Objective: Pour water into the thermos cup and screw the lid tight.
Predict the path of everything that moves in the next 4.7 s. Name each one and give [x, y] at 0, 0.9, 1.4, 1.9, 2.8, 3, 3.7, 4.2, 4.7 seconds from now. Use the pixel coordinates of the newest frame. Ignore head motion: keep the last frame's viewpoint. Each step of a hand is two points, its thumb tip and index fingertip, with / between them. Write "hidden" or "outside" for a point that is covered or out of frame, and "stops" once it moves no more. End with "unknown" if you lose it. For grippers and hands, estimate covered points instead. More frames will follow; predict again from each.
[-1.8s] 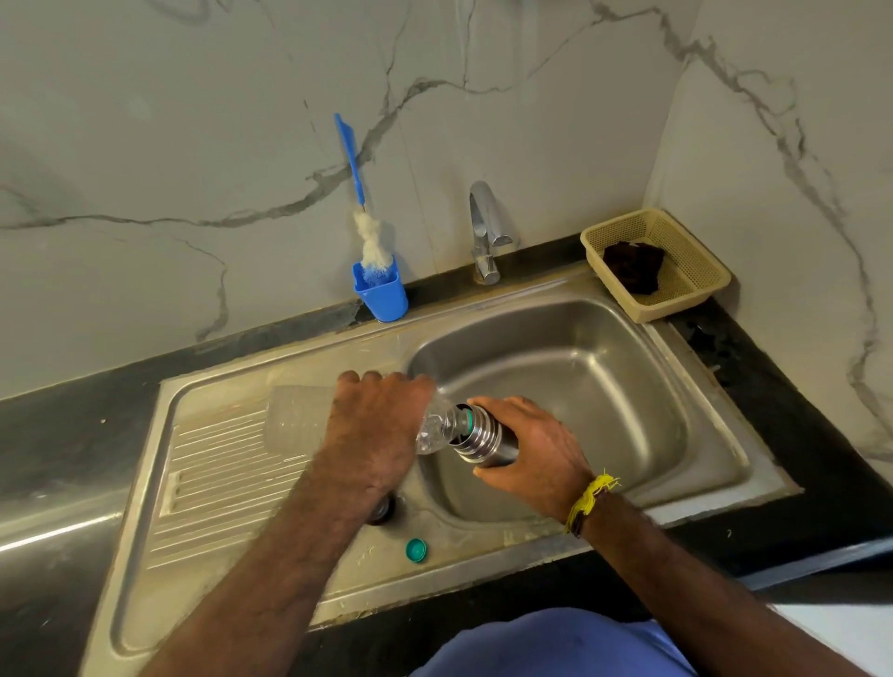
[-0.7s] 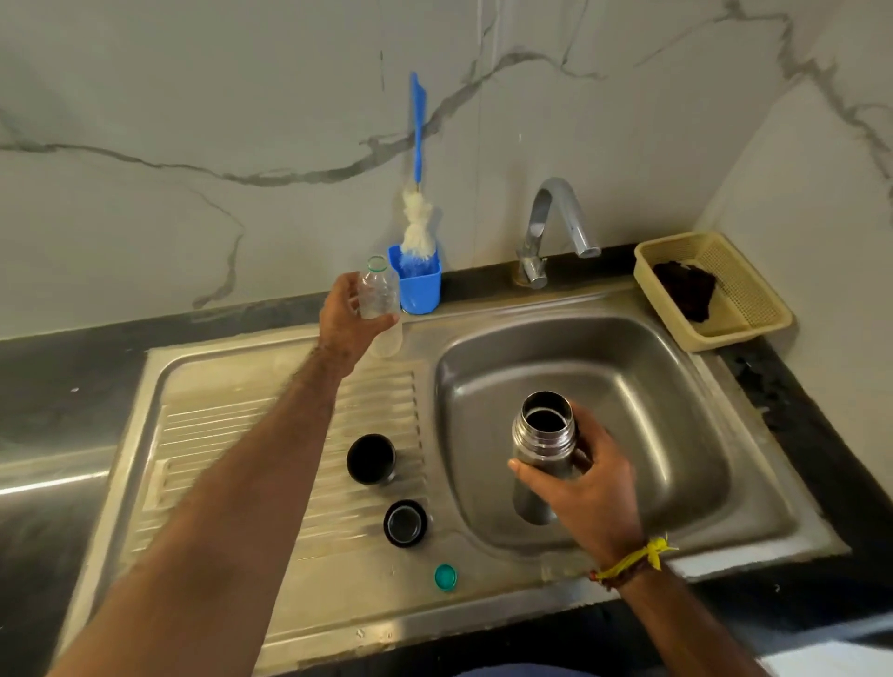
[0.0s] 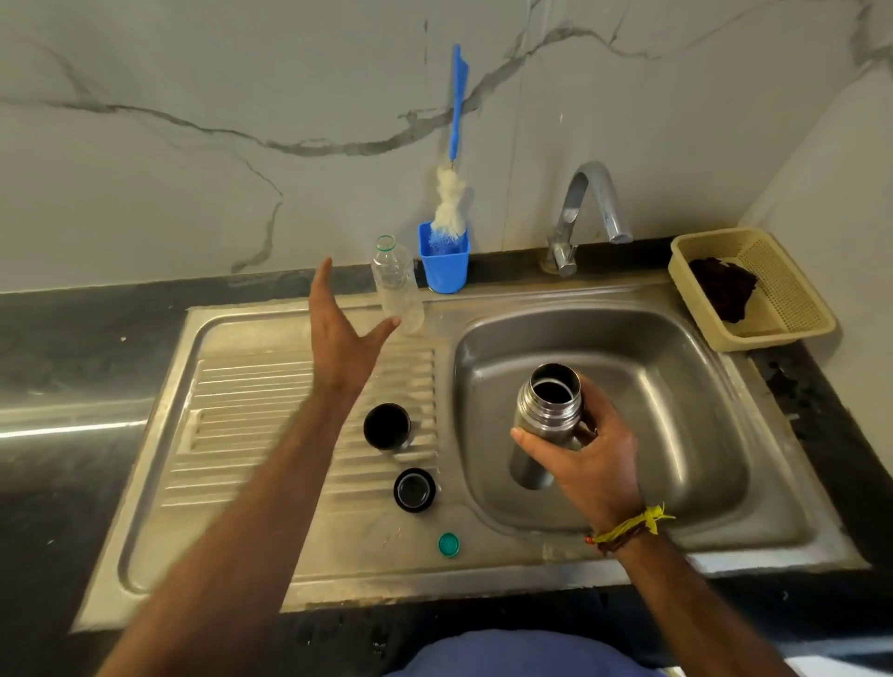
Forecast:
steel thermos body: [541, 429] [561, 448] [574, 454] [574, 460] [592, 478] [596, 470] [603, 474] [594, 463] [576, 456]
black thermos stopper: [414, 490] [475, 371] [548, 407] [552, 414] [565, 449] [572, 419] [566, 442] [570, 410] [559, 394]
left hand: [397, 323]/[330, 270] [497, 379]/[471, 337] [573, 455]/[555, 375] [587, 456]/[581, 386] [547, 466]/[626, 443] [587, 488]/[624, 388] [564, 465]/[620, 425] [612, 454]/[593, 401] [436, 439]/[401, 344]
right hand: [514, 437]/[550, 380] [526, 459]/[559, 387] [525, 465]/[558, 391] [530, 471]/[552, 395] [560, 499]/[558, 422] [551, 480]/[561, 405] [563, 492]/[569, 424] [547, 471]/[566, 400] [538, 456]/[563, 388]

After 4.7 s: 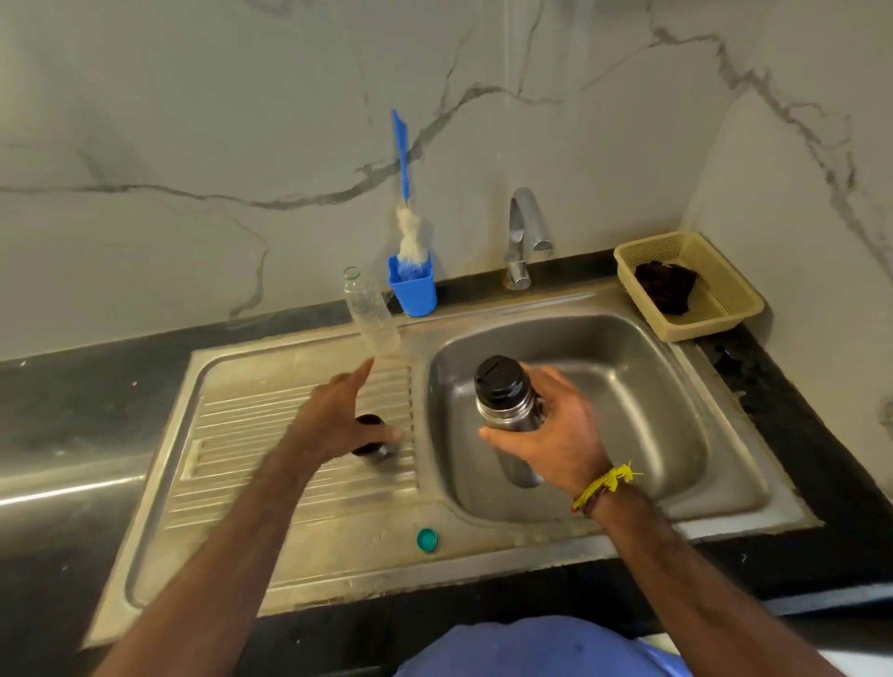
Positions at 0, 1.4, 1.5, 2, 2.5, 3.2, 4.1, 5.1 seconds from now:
steel thermos body: [515, 430] [518, 420] [521, 419] [517, 434] [478, 458] [353, 398] [282, 392] [297, 392]
steel thermos cup lid with black lining: [370, 436] [498, 387] [503, 373] [514, 395] [465, 430] [324, 347] [253, 342] [256, 348]
green bottle cap: [427, 539] [427, 539] [427, 539] [427, 539] [427, 539] [427, 539] [427, 539] [481, 360]
left hand: [403, 435]/[370, 357] [500, 413]/[541, 371] [514, 420]/[540, 329] [516, 420]/[553, 390] [433, 432]/[498, 444] [351, 371]/[328, 312] [276, 366]/[250, 303] [388, 287]/[350, 283]
right hand: [482, 433]/[499, 373] [477, 424]/[536, 317] [479, 423]/[543, 321] [484, 440]/[537, 334] [454, 456]/[495, 336] [330, 400]/[369, 290] [362, 465]/[372, 440] [473, 364]/[477, 358]

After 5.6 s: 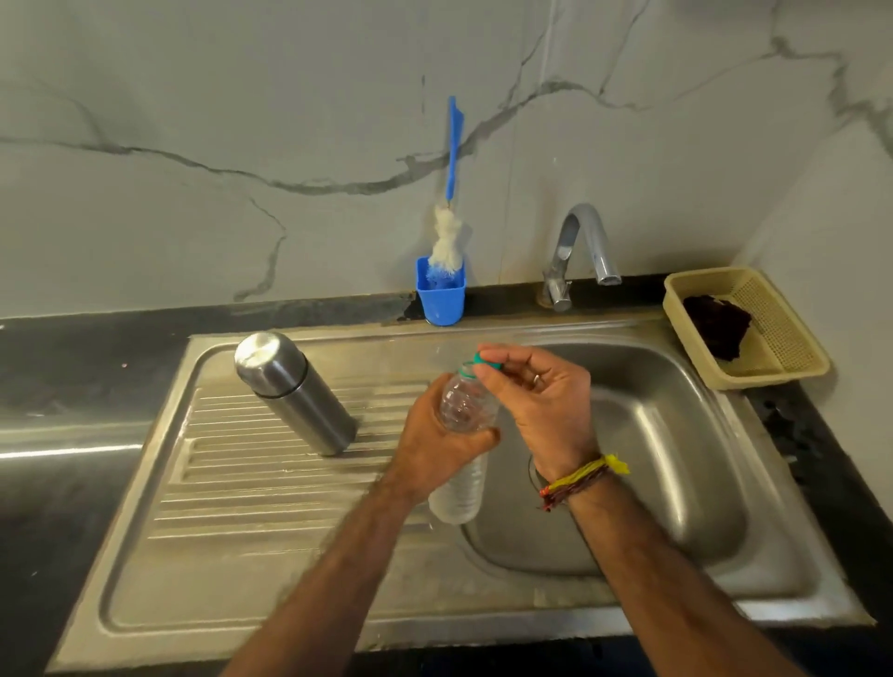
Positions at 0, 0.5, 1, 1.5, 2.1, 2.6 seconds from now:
clear plastic bottle: [463, 447] [461, 466] [475, 461] [460, 397] [406, 320] [405, 323]
green bottle cap: [486, 363] [493, 400] [508, 405] [473, 338] [395, 287] [396, 290]
left hand: [493, 436]/[479, 394] [507, 469]/[489, 427] [527, 467]/[497, 418] [493, 379]/[454, 355] [430, 307]/[388, 287] [432, 310]/[395, 293]
right hand: [479, 373]/[486, 354] [503, 407]/[499, 384] [482, 403]/[505, 413] [482, 364]/[504, 354] [536, 351]/[541, 351] [557, 326]/[565, 320]

